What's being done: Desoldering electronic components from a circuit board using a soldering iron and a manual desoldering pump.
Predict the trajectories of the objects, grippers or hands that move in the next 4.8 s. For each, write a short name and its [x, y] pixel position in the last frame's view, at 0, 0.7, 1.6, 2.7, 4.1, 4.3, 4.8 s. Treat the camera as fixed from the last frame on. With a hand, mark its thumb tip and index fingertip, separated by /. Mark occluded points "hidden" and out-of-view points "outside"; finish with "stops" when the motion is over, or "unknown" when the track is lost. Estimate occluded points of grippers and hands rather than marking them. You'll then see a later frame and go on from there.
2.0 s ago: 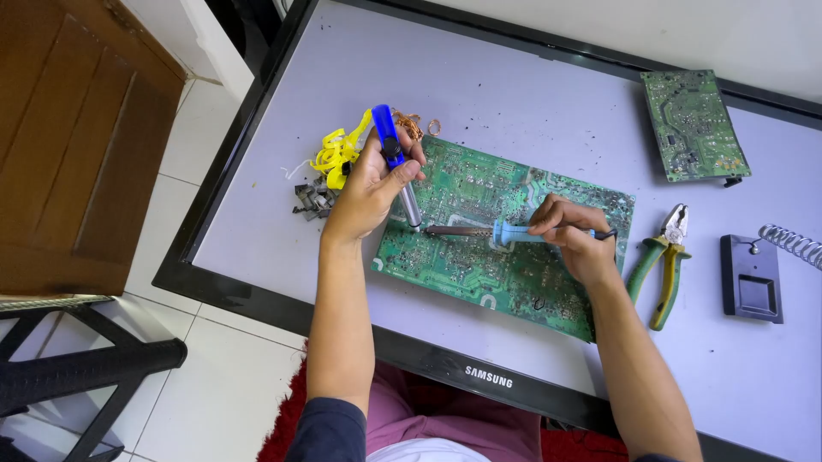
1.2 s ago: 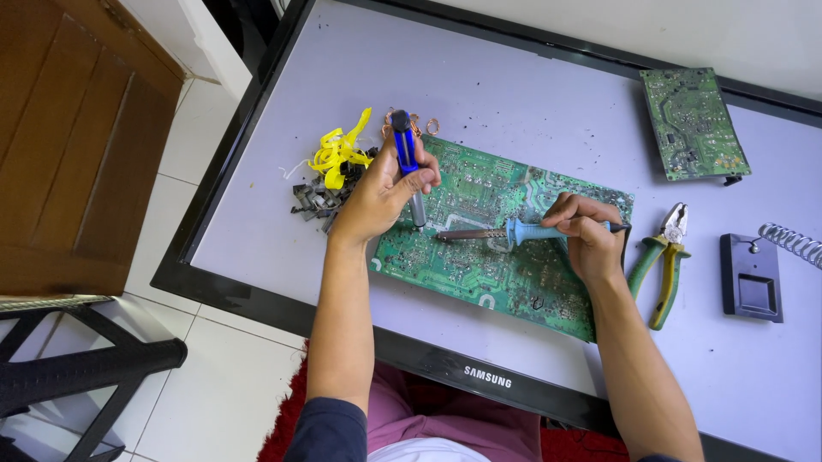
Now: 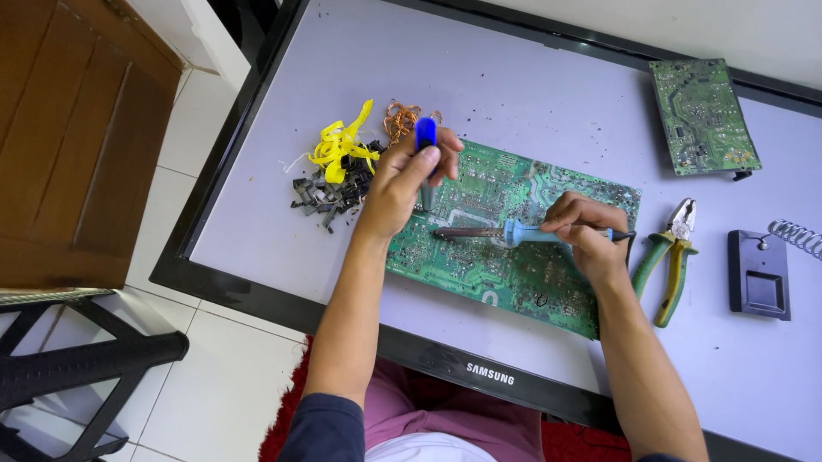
blue and silver desoldering pump: [426, 162] [403, 158] [413, 161] [426, 165] [420, 154] [413, 155] [411, 160]
soldering iron with light blue handle: [525, 234] [528, 221] [527, 224] [533, 227] [530, 236] [530, 237] [524, 252]
left hand: [436, 152]/[461, 151] [427, 158]/[425, 141] [436, 162]/[428, 147] [450, 168]/[445, 158] [424, 143]/[447, 148] [415, 141]/[436, 145] [445, 169]/[438, 146]
right hand: [560, 235]/[545, 225] [563, 218]/[549, 209] [562, 219]/[548, 211] [570, 218]/[555, 210] [567, 233]/[551, 224] [566, 235]/[552, 226] [552, 259]/[542, 258]

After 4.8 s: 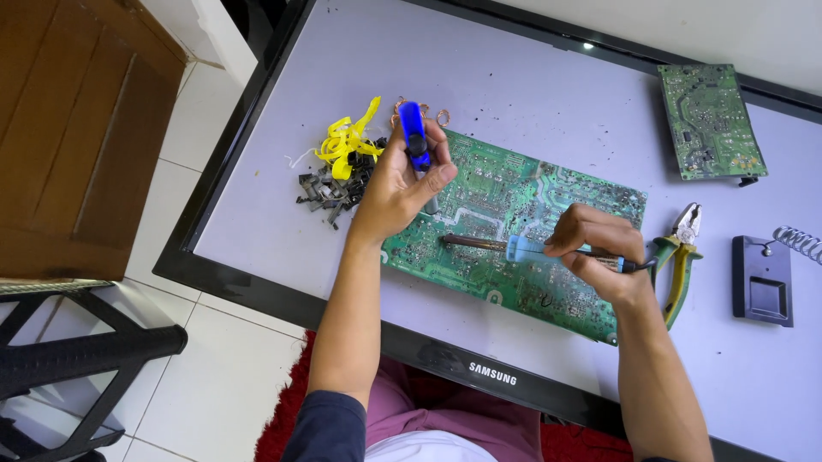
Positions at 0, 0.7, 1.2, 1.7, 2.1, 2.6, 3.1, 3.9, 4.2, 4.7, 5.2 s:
blue and silver desoldering pump: [420, 157] [436, 178] [436, 179] [439, 181] [446, 189] [409, 174] [430, 159] [415, 166] [431, 174] [427, 173] [401, 171]
soldering iron with light blue handle: [530, 252] [529, 253] [526, 265] [546, 247] [547, 246] [533, 241] [530, 243] [533, 245] [543, 246] [541, 242] [513, 235]
left hand: [454, 166]/[447, 143] [461, 188]/[457, 176] [462, 189]/[458, 176] [465, 194]/[459, 181] [471, 198]/[465, 193] [386, 146]/[419, 186] [439, 152]/[456, 158] [440, 173]/[436, 154] [457, 182]/[452, 163] [450, 169]/[450, 159] [372, 133]/[409, 178]
right hand: [558, 258]/[548, 257] [558, 256]/[551, 262] [556, 284]/[539, 280] [582, 243]/[566, 243] [579, 241]/[565, 242] [564, 239]/[551, 239] [559, 247]/[548, 245] [561, 245]/[551, 246] [571, 242]/[565, 246] [572, 236]/[563, 241] [539, 228]/[531, 229]

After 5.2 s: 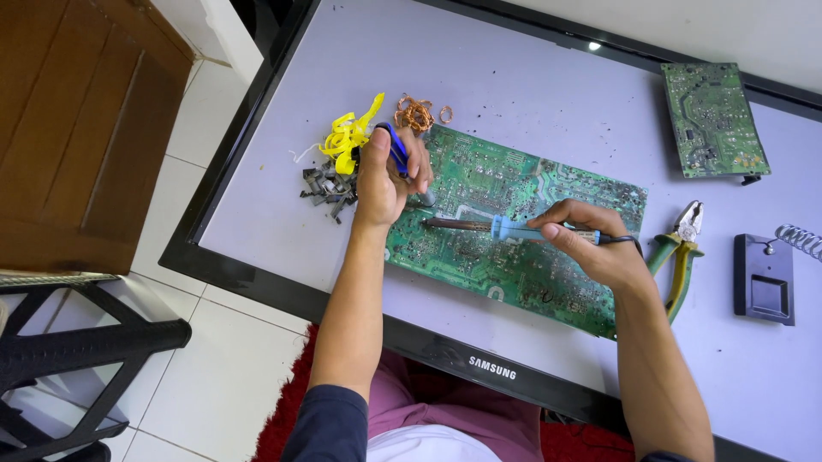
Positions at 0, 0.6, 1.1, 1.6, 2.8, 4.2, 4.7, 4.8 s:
blue and silver desoldering pump: [405, 164] [424, 153] [394, 157] [401, 160] [399, 163] [400, 155] [409, 157] [412, 159]
soldering iron with light blue handle: [515, 230] [515, 229] [515, 232] [517, 229] [517, 220] [500, 256] [519, 253] [519, 252]
left hand: [376, 126]/[413, 172] [427, 141]/[452, 142] [417, 159]/[419, 143] [426, 168]/[420, 148] [357, 135]/[411, 166] [425, 160]/[417, 141] [435, 161]/[425, 146] [435, 162]/[426, 150]
right hand: [541, 222]/[534, 224] [542, 225]/[534, 225] [542, 226]/[535, 232] [547, 214]/[539, 227] [548, 210]/[540, 213] [508, 274]/[511, 275] [533, 262]/[534, 266] [533, 262]/[535, 266]

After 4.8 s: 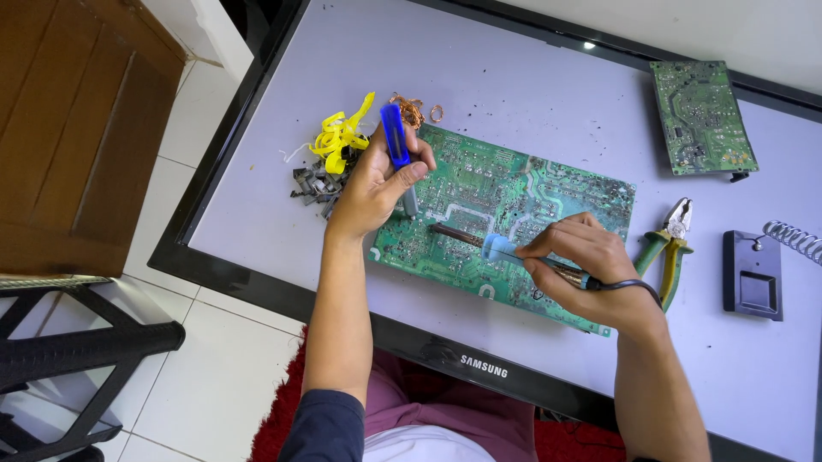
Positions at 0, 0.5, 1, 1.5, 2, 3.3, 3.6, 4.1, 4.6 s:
blue and silver desoldering pump: [401, 159] [394, 162] [392, 163] [414, 156] [399, 146] [400, 157] [362, 148] [381, 181] [403, 177]
soldering iron with light blue handle: [507, 252] [502, 243] [501, 238] [500, 242] [502, 239] [513, 245] [511, 250] [524, 247] [518, 255]
left hand: [424, 163]/[414, 150] [365, 137]/[404, 153] [372, 136]/[412, 158] [423, 150]/[449, 141] [400, 134]/[422, 130] [424, 151]/[420, 142] [373, 124]/[362, 115] [339, 161]/[392, 181] [408, 163]/[440, 176]
right hand: [521, 262]/[523, 266] [523, 249]/[520, 250] [523, 244]/[518, 245] [518, 252]/[519, 252] [520, 244]/[522, 246] [534, 252]/[523, 243] [531, 263]/[518, 249] [553, 248]/[541, 242] [542, 263]/[532, 254]

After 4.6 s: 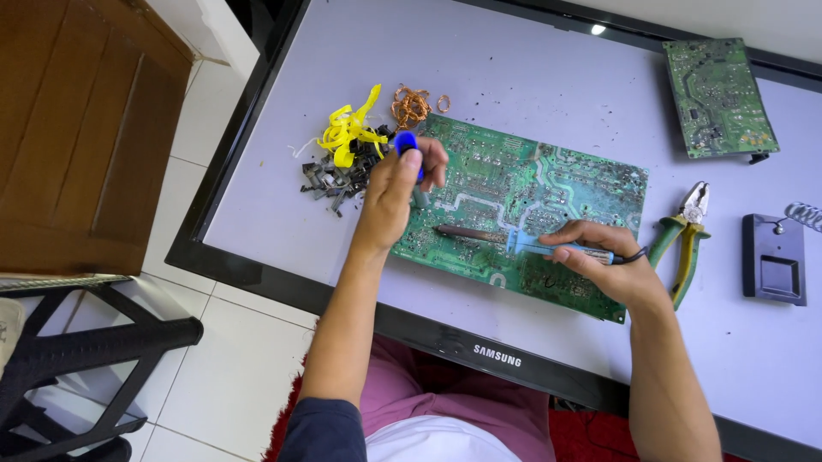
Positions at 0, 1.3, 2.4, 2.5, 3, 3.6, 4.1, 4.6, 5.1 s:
blue and silver desoldering pump: [412, 167] [393, 198] [392, 168] [393, 167] [392, 173] [395, 183] [400, 196] [411, 169] [418, 184]
left hand: [417, 152]/[450, 165] [391, 193]/[415, 183] [413, 160]/[412, 146] [414, 159]/[412, 145] [411, 170]/[411, 154] [418, 184]/[414, 159] [400, 188]/[426, 216] [424, 170]/[443, 172] [431, 185]/[454, 184]
right hand: [554, 251]/[544, 242] [556, 252]/[548, 250] [563, 244]/[551, 241] [562, 246]/[549, 243] [568, 232]/[553, 236] [571, 228]/[554, 231] [562, 247]/[552, 248] [560, 254]/[557, 254] [556, 266]/[556, 264]

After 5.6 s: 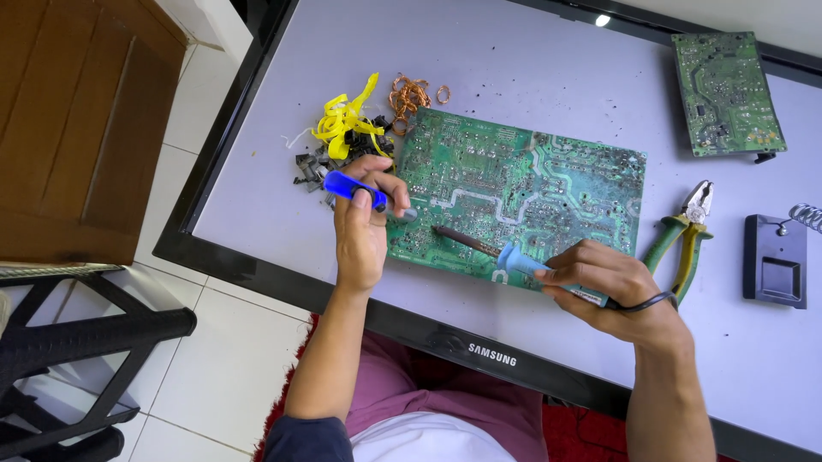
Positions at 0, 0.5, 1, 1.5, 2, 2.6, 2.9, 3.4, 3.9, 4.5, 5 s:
blue and silver desoldering pump: [370, 196] [384, 205] [385, 206] [392, 205] [394, 207] [401, 198] [398, 194] [411, 178] [413, 163] [389, 172] [374, 195]
soldering iron with light blue handle: [521, 263] [524, 261] [529, 250] [530, 239] [561, 225] [550, 226] [537, 229] [531, 233] [530, 234] [525, 240] [517, 261]
left hand: [362, 192]/[386, 170] [379, 202]/[402, 179] [378, 202]/[406, 179] [397, 208]/[414, 176] [426, 211]/[411, 176] [429, 201]/[424, 182] [424, 193]/[421, 174] [399, 162]/[432, 203] [423, 162]/[444, 166] [390, 165]/[414, 168] [369, 188]/[396, 193]
right hand: [547, 293]/[539, 281] [550, 285]/[547, 276] [562, 248]/[556, 252] [574, 223]/[555, 232] [612, 215]/[592, 224] [601, 210]/[585, 216] [592, 214]/[570, 223] [573, 224]/[563, 227] [550, 237]/[560, 228] [547, 249]/[555, 242] [531, 286]/[530, 275]

